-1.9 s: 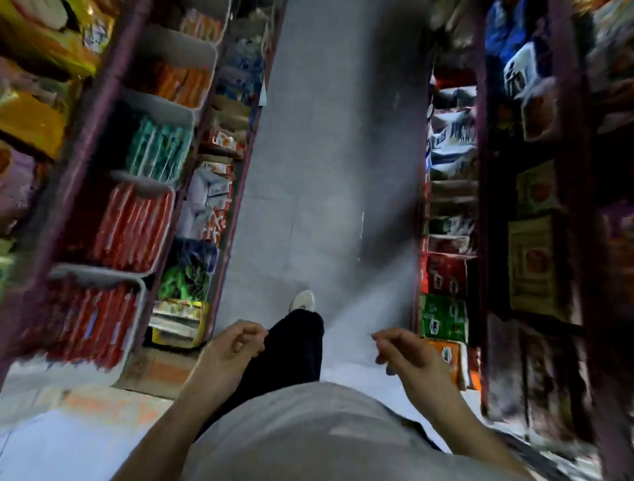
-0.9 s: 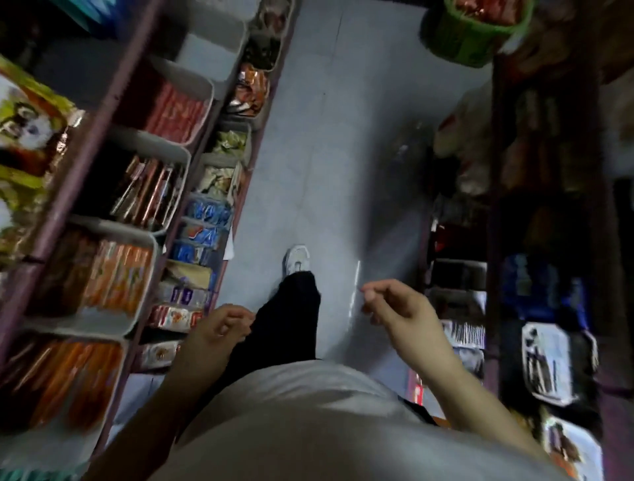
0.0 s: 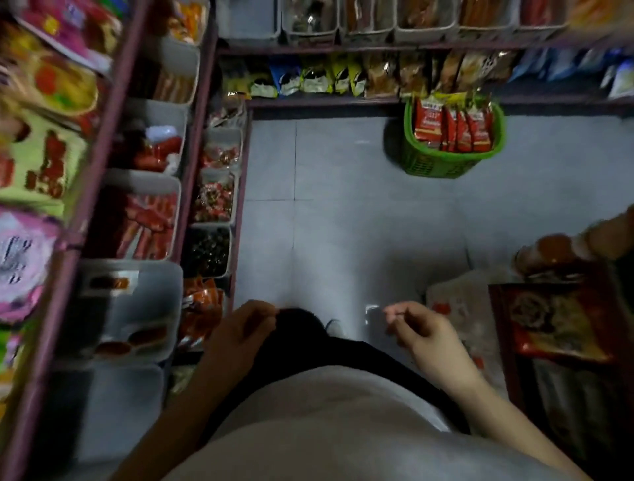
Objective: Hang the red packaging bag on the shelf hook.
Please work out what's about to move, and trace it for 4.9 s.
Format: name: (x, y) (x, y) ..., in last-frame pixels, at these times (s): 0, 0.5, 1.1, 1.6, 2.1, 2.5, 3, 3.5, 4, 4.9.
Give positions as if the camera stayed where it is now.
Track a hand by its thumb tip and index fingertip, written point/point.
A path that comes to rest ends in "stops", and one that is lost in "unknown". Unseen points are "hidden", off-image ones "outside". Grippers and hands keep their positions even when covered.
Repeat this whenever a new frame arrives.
red crown-topped snack bag: (428, 122) (428, 122) (428, 122) (427, 130) (412, 103) (405, 106) (402, 56) outside outside outside
red crown-topped snack bag: hidden hidden hidden (445, 126) (434, 111) (422, 123) (421, 69) outside outside outside
left hand: (273, 320)/(280, 319) (316, 100)/(321, 92) (425, 35)/(434, 26) (428, 108)/(426, 105) (412, 97)/(416, 93) (402, 99)/(405, 96) (407, 46)/(409, 48) outside outside outside
right hand: (388, 317)/(381, 319) (408, 120)/(401, 118) (454, 76)/(451, 71) (444, 114)/(455, 113) (413, 100)/(413, 102) (417, 114)/(436, 101) (428, 54)/(426, 55) outside outside outside

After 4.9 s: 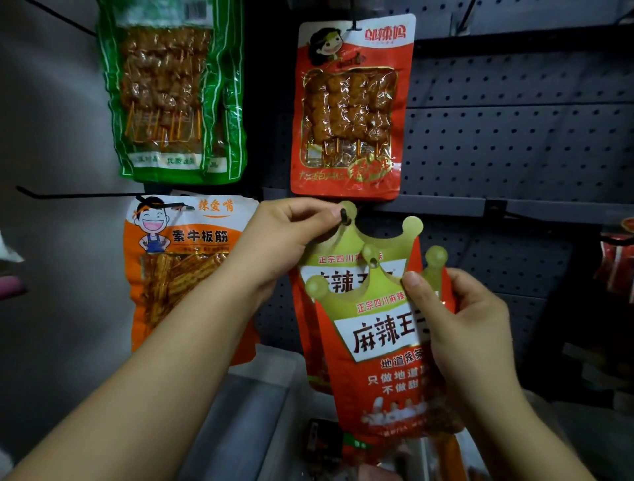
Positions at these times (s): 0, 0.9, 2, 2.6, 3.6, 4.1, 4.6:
red crown-topped snack bag: (337, 278) (350, 250) hidden (332, 220) hidden hidden hidden
red crown-topped snack bag: (384, 352) (398, 328) (350, 310) (336, 302) (361, 264) (362, 268) (362, 214)
left hand: (344, 212)/(349, 211) (341, 226)/(333, 227) (340, 196)/(342, 210) (317, 221)/(304, 207) (333, 238)/(326, 239) (325, 273)/(306, 259) outside
right hand: (408, 274)/(405, 282) (420, 264)/(423, 265) (384, 236)/(387, 239) (379, 273)/(377, 278) (393, 249)/(399, 261) (394, 283)/(400, 286) outside

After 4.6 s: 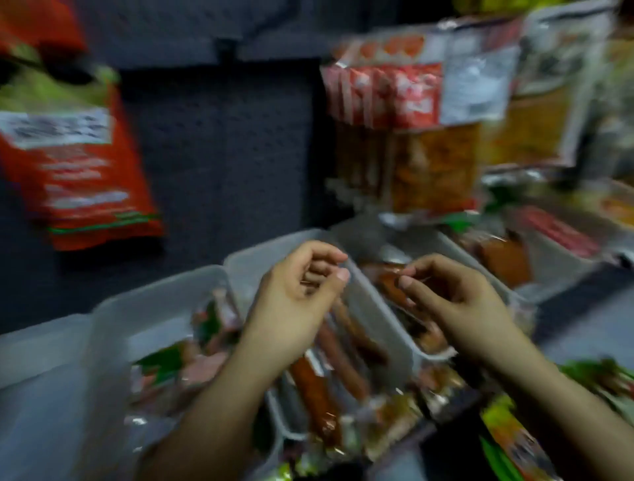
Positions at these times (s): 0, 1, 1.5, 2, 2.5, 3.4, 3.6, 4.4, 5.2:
red crown-topped snack bag: hidden outside (521, 445) (527, 387) (511, 325) outside outside outside outside
red crown-topped snack bag: hidden outside (573, 431) (594, 397) (620, 292) (34, 213) (43, 244) (48, 231) (97, 211)
left hand: (346, 273)/(349, 266) (593, 442)/(575, 434) (511, 409)/(513, 409) (514, 385)/(527, 394) (481, 298)/(482, 280) outside outside outside outside
right hand: (396, 282)/(397, 288) outside (567, 421)/(574, 423) (584, 393)/(604, 386) (620, 278)/(608, 271) outside/(30, 120) (6, 161)/(38, 159) (25, 162)/(52, 154) (80, 144)/(97, 151)

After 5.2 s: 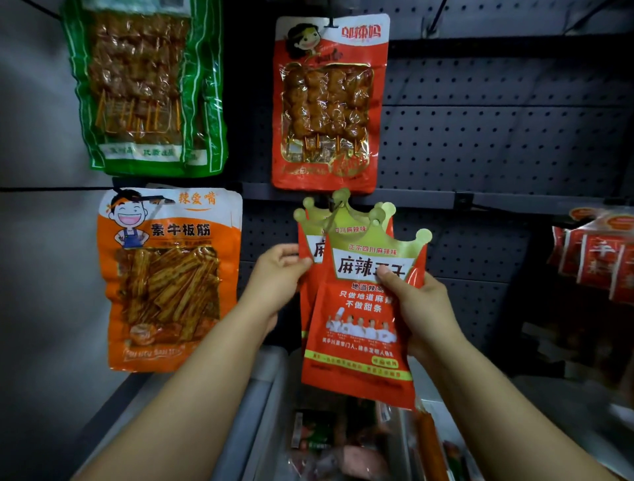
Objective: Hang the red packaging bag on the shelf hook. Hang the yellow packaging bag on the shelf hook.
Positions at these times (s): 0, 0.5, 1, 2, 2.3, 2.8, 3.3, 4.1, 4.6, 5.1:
red crown-topped snack bag: (315, 260) (322, 257) (338, 234) hidden hidden hidden hidden hidden hidden hidden
red crown-topped snack bag: (365, 307) (372, 290) (369, 304) (334, 304) (336, 307) (342, 270) (342, 258) (343, 251) stops
left hand: (307, 259)/(305, 248) (310, 251)/(308, 247) (322, 228)/(319, 223) (326, 180)/(334, 190) (327, 197)/(334, 204) (308, 267)/(302, 255) (307, 251)/(305, 249) (427, 366)/(433, 364) outside outside
right hand: (376, 266)/(379, 270) (382, 255)/(385, 260) (373, 273)/(376, 274) (358, 281)/(347, 277) (361, 283)/(352, 281) (368, 275)/(373, 289) (362, 261)/(377, 279) (486, 414)/(486, 406) unknown

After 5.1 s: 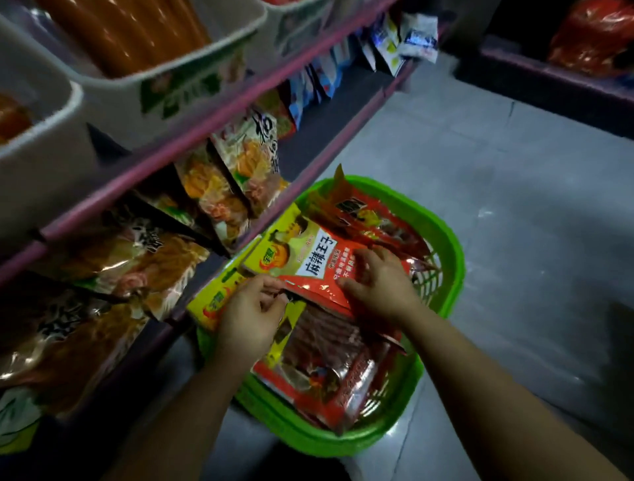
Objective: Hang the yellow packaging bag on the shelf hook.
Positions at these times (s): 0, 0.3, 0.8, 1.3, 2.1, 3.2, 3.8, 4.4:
red crown-topped snack bag: (332, 270) (312, 286) (270, 320) (240, 338) (132, 375) hidden hidden hidden
yellow snack bag: (275, 248) (275, 248) (334, 274) (311, 276) (314, 272) hidden hidden hidden
left hand: (283, 293)/(282, 287) (299, 273)/(272, 261) (248, 293)/(209, 270) (215, 313)/(189, 289) (99, 351)/(85, 318) unknown
right hand: (338, 280)/(355, 249) (318, 287)/(337, 266) (343, 251)/(356, 235) (296, 273)/(333, 235) (318, 209)/(318, 209) unknown

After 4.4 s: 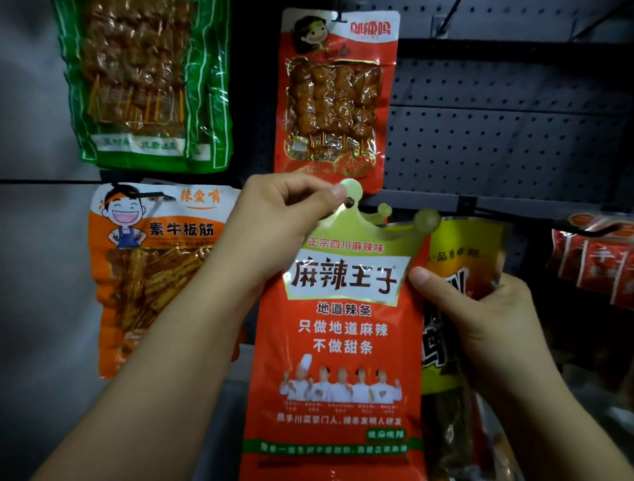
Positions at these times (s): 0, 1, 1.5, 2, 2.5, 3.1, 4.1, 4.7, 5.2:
red crown-topped snack bag: (339, 332) (336, 274) (340, 266) (349, 264) (336, 262) stops
yellow snack bag: (458, 337) (400, 299) (396, 305) (453, 324) (520, 332) (584, 353) (476, 285) (446, 273) (447, 276)
left hand: (347, 184)/(351, 202) (331, 236)/(317, 231) (334, 231)/(319, 233) (342, 264)/(326, 235) (492, 254)/(474, 236) (562, 221)/(566, 228) (433, 254)/(428, 258) (412, 242)/(408, 246) (392, 344)/(396, 336)
right hand: (419, 283)/(411, 266) (378, 232)/(385, 246) (388, 249)/(396, 260) (475, 272)/(476, 292) (560, 288)/(552, 292) outside (525, 257)/(514, 270) (484, 243)/(496, 269) (479, 370)/(481, 374)

